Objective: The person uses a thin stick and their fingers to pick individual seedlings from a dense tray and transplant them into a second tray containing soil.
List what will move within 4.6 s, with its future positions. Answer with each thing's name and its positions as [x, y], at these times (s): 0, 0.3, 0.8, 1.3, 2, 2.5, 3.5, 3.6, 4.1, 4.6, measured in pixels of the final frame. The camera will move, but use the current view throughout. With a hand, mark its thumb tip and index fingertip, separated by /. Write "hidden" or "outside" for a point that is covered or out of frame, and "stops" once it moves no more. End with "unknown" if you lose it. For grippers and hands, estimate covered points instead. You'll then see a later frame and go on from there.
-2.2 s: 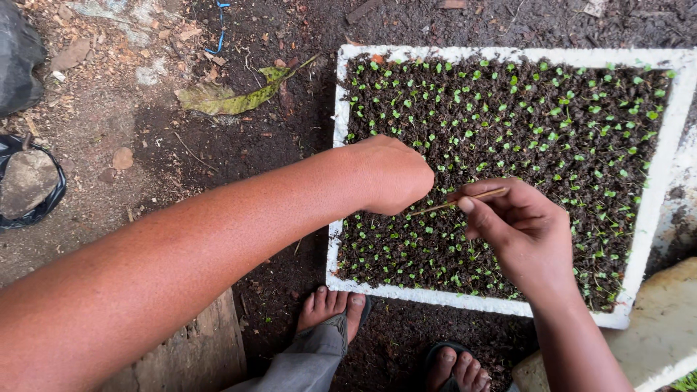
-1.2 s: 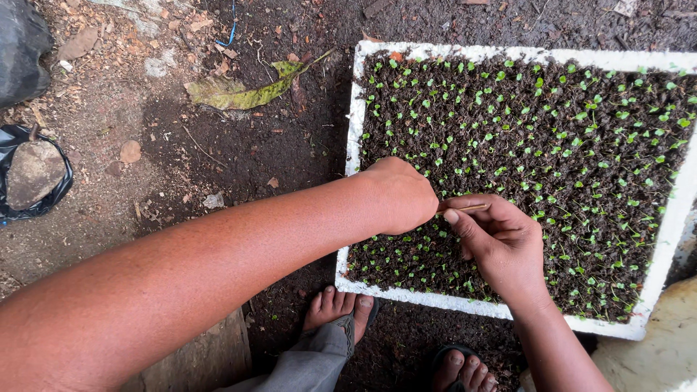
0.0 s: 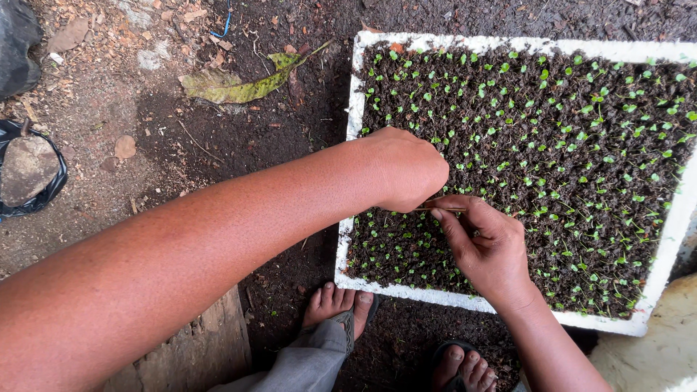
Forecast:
thin wooden stick: [438, 209] [435, 209] [599, 253] [627, 345] outside hidden hidden hidden hidden outside
left hand: [418, 181]/[409, 196] [418, 179]/[408, 194] [460, 205]/[447, 194] [615, 345]/[585, 325] outside outside outside outside outside outside
right hand: [435, 208]/[434, 202] [435, 212]/[431, 208] [627, 255]/[627, 256] outside outside outside outside outside outside outside

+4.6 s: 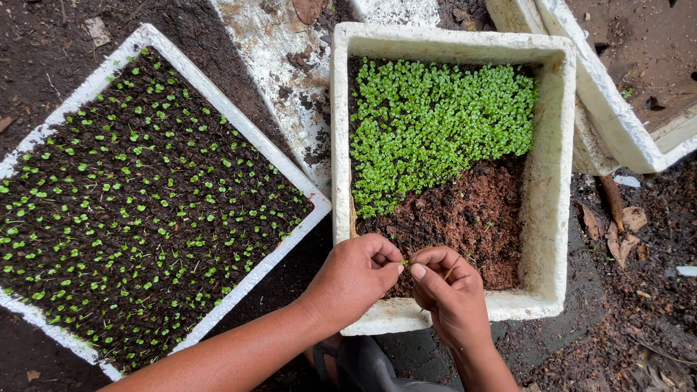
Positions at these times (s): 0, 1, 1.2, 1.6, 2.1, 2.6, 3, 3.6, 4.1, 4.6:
thin wooden stick: [444, 277] [462, 268] [488, 272] hidden hidden hidden hidden [412, 207] [459, 152] [371, 158]
small green seedling: [404, 262] [430, 259] [468, 252] [416, 262] [406, 262] [382, 245] [236, 190] outside outside outside
left hand: [398, 268]/[402, 266] [391, 269]/[396, 270] [394, 271]/[396, 275] [418, 269]/[417, 264] [413, 268]/[408, 260] [374, 249]/[375, 248] [231, 197]/[231, 198] outside outside outside
right hand: [416, 269]/[415, 266] [434, 268]/[433, 262] [470, 262]/[468, 252] [419, 272]/[420, 260] [413, 267]/[415, 258] [417, 268]/[418, 260] [422, 258]/[433, 260] [387, 221]/[393, 216] [455, 162]/[443, 163] [270, 127]/[272, 132]

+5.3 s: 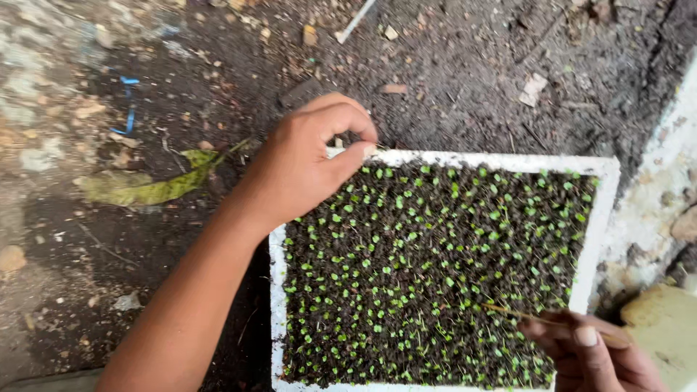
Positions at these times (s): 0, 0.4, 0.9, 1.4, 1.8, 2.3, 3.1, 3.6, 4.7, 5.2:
thin wooden stick: [550, 322] [598, 329] [598, 328] [563, 274] [571, 283] [645, 304] [663, 351] [643, 388] outside outside
small green seedling: [380, 149] [416, 164] [373, 158] [330, 151] hidden hidden hidden hidden [534, 322] [452, 306]
left hand: [368, 145]/[372, 147] [404, 164]/[405, 162] [418, 152]/[421, 155] [309, 152]/[315, 153] [317, 155]/[327, 160] [495, 147]/[495, 153] [570, 236]/[578, 245] [553, 287]/[557, 294] [534, 318]/[535, 317] [448, 302]/[451, 303]
right hand: [584, 335]/[565, 320] [624, 344]/[617, 334] [632, 348]/[621, 336] [583, 294]/[584, 268] [593, 302]/[594, 282] [667, 316]/[670, 304] [676, 360]/[678, 350] outside/[659, 389] outside outside

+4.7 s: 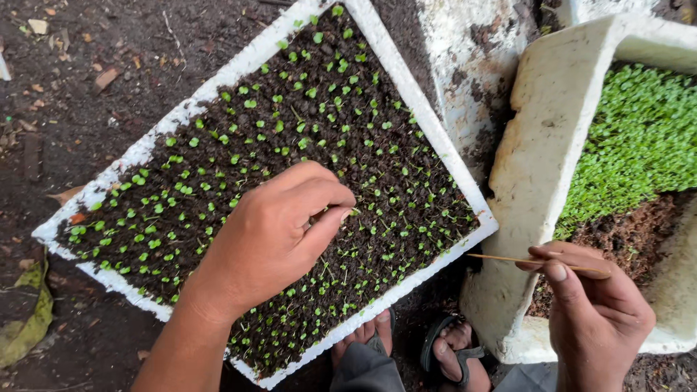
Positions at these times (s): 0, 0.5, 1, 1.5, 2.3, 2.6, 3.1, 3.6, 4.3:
thin wooden stick: [536, 262] [535, 257] [505, 261] [492, 261] [473, 253] [439, 208] [404, 183] [403, 183] [381, 185]
small green seedling: [354, 211] [278, 253] [305, 249] [301, 235] [273, 209] hidden hidden hidden [325, 189]
left hand: [346, 210]/[350, 207] [268, 254]/[274, 251] [295, 249]/[296, 252] [293, 235]/[294, 234] [265, 212]/[265, 209] [319, 190]/[308, 202] [355, 184]/[353, 186] [361, 179]/[358, 184] [297, 160]/[290, 172]
right hand: [554, 266]/[553, 257] [546, 259]/[551, 250] [526, 264]/[531, 254] [503, 274]/[506, 256] [488, 259]/[489, 247] [457, 212]/[459, 201] [407, 187]/[409, 174] [403, 185]/[404, 175] [390, 187]/[387, 177]

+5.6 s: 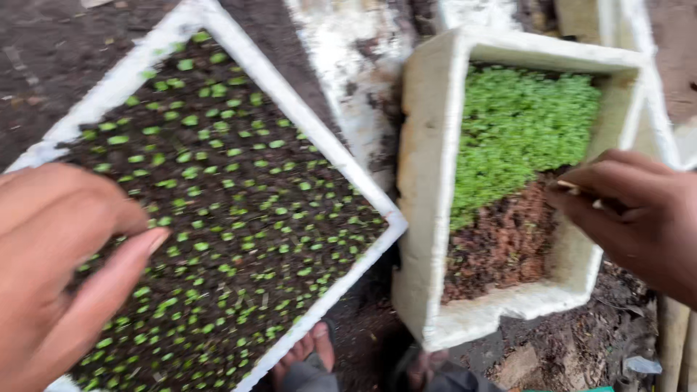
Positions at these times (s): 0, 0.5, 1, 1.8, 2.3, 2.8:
thin wooden stick: [577, 189] [490, 245] [460, 248] [535, 257] stops
left hand: [160, 235]/[145, 237] [436, 257]/[449, 260] [490, 274]/[481, 275] [513, 273]/[498, 269] [494, 267]/[482, 266] [505, 281]/[511, 259]
right hand: [554, 196]/[555, 192] [485, 256]/[479, 249] [458, 255]/[459, 248] [505, 266]/[498, 249] [506, 286]/[502, 270] [505, 261]/[496, 254]

